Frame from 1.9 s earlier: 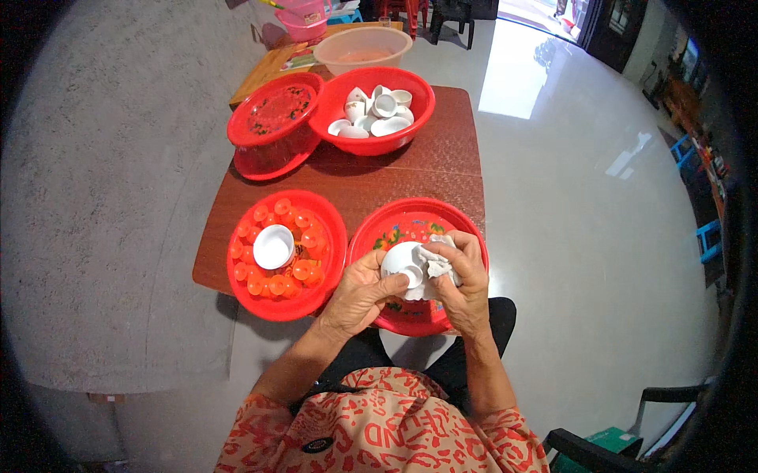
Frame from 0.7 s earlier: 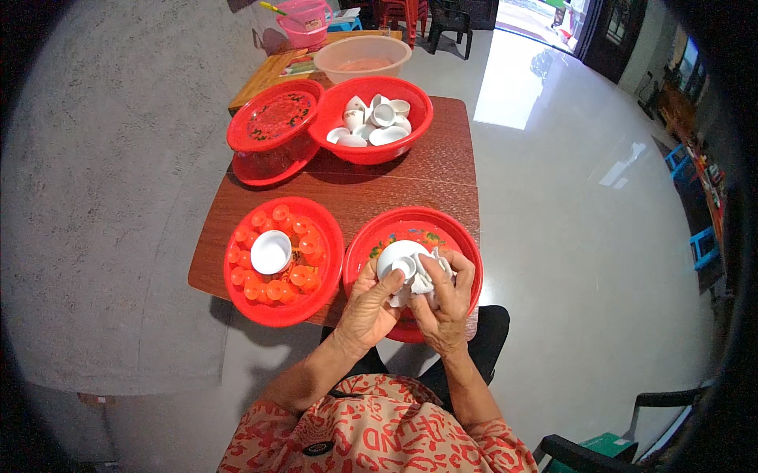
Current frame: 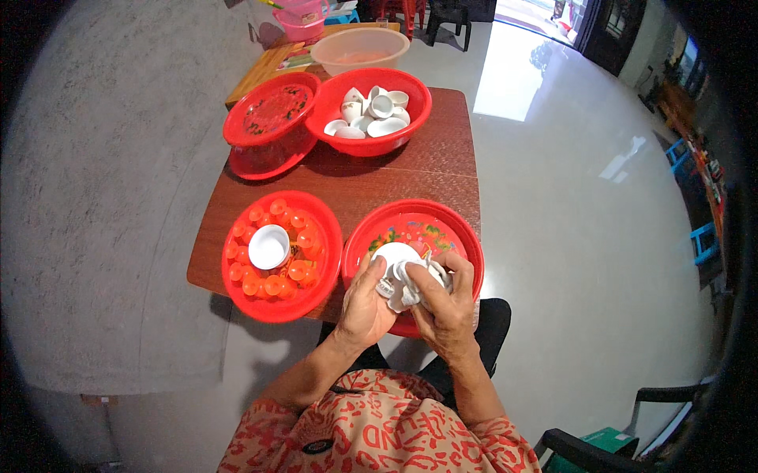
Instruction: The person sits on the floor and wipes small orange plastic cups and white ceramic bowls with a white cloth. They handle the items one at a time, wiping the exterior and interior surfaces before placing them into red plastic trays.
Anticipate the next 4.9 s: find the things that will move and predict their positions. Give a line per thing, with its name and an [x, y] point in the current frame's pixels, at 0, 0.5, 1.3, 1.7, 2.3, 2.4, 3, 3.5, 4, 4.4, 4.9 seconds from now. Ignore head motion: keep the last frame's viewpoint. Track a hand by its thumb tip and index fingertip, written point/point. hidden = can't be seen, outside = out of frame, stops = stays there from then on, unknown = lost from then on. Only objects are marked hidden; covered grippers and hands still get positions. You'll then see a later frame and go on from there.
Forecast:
white ceramic footed bowl: [397, 265] [396, 267] [398, 267] [396, 260] [404, 265] [407, 265] [405, 265] [410, 258] [405, 264] [413, 258] [401, 279]
white cloth: [419, 284] [416, 293] [425, 267] [403, 293] [430, 286] [431, 286] [431, 265] [427, 286] [431, 266] [432, 289] [427, 287]
left hand: [383, 258]/[400, 246] [386, 263]/[395, 254] [383, 259]/[398, 249] [371, 253]/[394, 245] [389, 265]/[398, 249] [394, 266]/[401, 251] [403, 269]/[408, 259] [399, 264]/[408, 256] [400, 275]/[405, 263] [403, 268]/[408, 255] [406, 296]/[409, 263]
right hand: [414, 299]/[413, 269] [422, 307]/[415, 277] [414, 290]/[421, 252] [401, 307]/[405, 279] [425, 295]/[422, 268] [429, 298]/[424, 273] [431, 277]/[427, 253] [425, 301]/[421, 276] [434, 278]/[433, 252] [430, 303]/[425, 279] [432, 296]/[423, 278]

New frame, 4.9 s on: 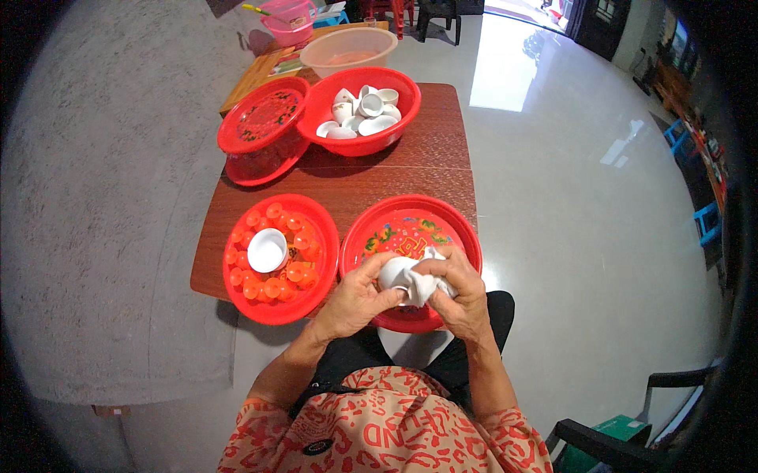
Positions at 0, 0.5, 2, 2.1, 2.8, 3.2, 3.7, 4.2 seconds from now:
white ceramic footed bowl: [398, 274] [404, 252] [407, 264] [406, 265] [418, 265] [411, 263] [393, 280] [385, 269]
white cloth: [424, 281] [422, 270] [438, 274] [437, 274] [441, 288] [431, 274] [409, 263] [389, 282]
left hand: [403, 292]/[405, 259] [395, 260]/[404, 248] [405, 281]/[405, 253] [407, 284]/[406, 253] [408, 278]/[412, 246] [401, 267]/[395, 258] [372, 257]/[393, 256] [365, 257]/[392, 255]
right hand: [429, 291]/[419, 272] [424, 286]/[420, 260] [435, 296]/[426, 270] [436, 295]/[425, 270] [431, 286]/[430, 267] [412, 286]/[421, 262] [407, 283]/[408, 263] [396, 306]/[385, 286]

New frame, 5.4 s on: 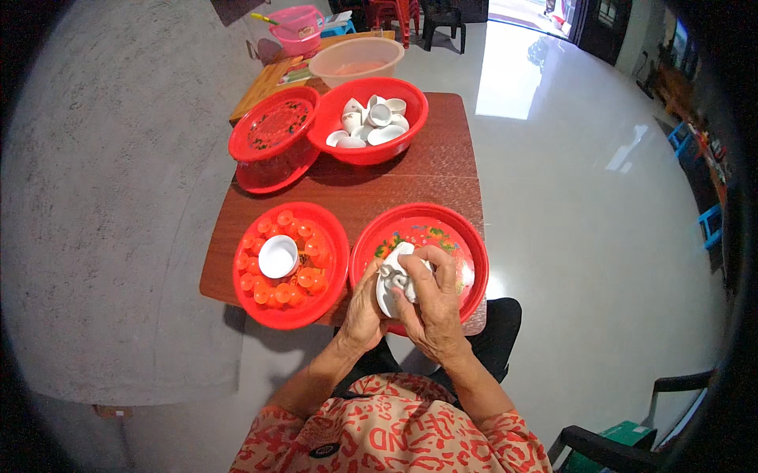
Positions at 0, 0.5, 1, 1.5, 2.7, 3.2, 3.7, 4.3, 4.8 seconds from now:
white cloth: [400, 273] [399, 300] [405, 280] [400, 315] [411, 300] [403, 288] [401, 291] [401, 295] [422, 300]
right hand: [398, 294]/[405, 260] [401, 325]/[384, 303] [402, 298]/[400, 273] [401, 328]/[397, 307] [410, 317]/[408, 282] [402, 311]/[401, 277] [397, 318]/[388, 279] [403, 316]/[390, 280] [427, 325]/[416, 294]

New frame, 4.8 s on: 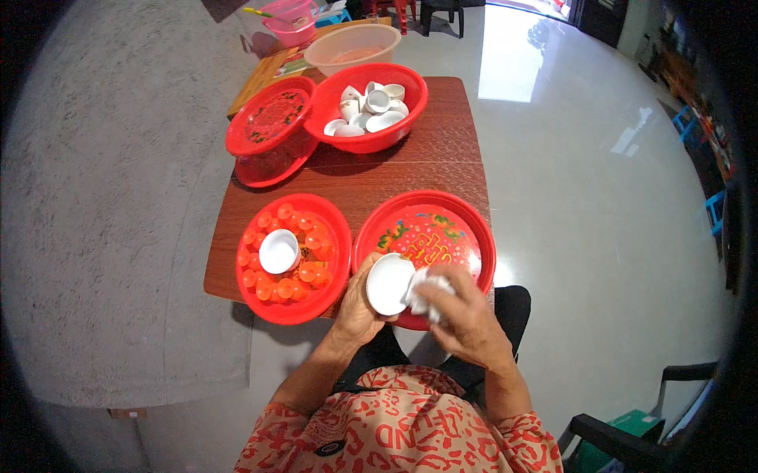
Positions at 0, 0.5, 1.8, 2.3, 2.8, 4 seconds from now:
white ceramic footed bowl: [390, 284] [404, 286] [400, 281] [395, 284] [405, 306] [400, 272]
white cloth: [428, 292] [444, 274] [431, 269] [410, 283] [445, 286] [441, 292]
left hand: [372, 266]/[394, 261] [381, 265]/[407, 266] [390, 266]/[407, 259] [391, 264]/[408, 252] [397, 285]/[419, 292] [383, 265]/[405, 255]
right hand: [433, 318]/[421, 286] [422, 276]/[424, 262] [419, 279]/[421, 253] [408, 305]/[413, 273] [427, 301]/[421, 275] [440, 308]/[423, 286]

